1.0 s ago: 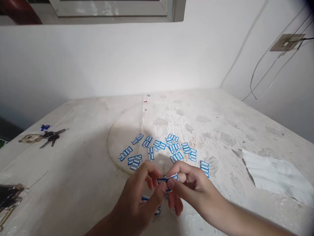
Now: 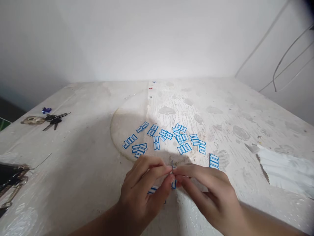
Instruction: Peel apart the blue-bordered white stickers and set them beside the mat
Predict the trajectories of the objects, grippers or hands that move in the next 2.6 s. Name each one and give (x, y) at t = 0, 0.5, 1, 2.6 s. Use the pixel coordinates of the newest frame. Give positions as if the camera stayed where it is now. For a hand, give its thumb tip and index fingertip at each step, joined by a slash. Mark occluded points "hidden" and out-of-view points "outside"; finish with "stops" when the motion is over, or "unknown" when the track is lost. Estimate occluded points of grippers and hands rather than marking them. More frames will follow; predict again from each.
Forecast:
left hand: (167, 175)/(173, 173) (167, 175)/(174, 177) (169, 174)/(172, 181) (163, 161)/(163, 169)
right hand: (183, 180)/(174, 176) (179, 181)/(173, 180) (178, 174)/(174, 178) (179, 168)/(172, 162)

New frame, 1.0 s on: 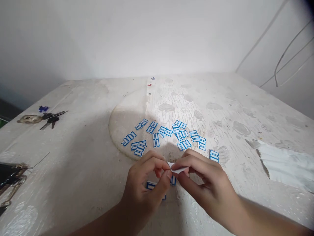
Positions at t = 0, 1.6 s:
left hand: (168, 171)/(171, 178) (162, 158)/(162, 166)
right hand: (177, 170)/(173, 174) (179, 165)/(171, 159)

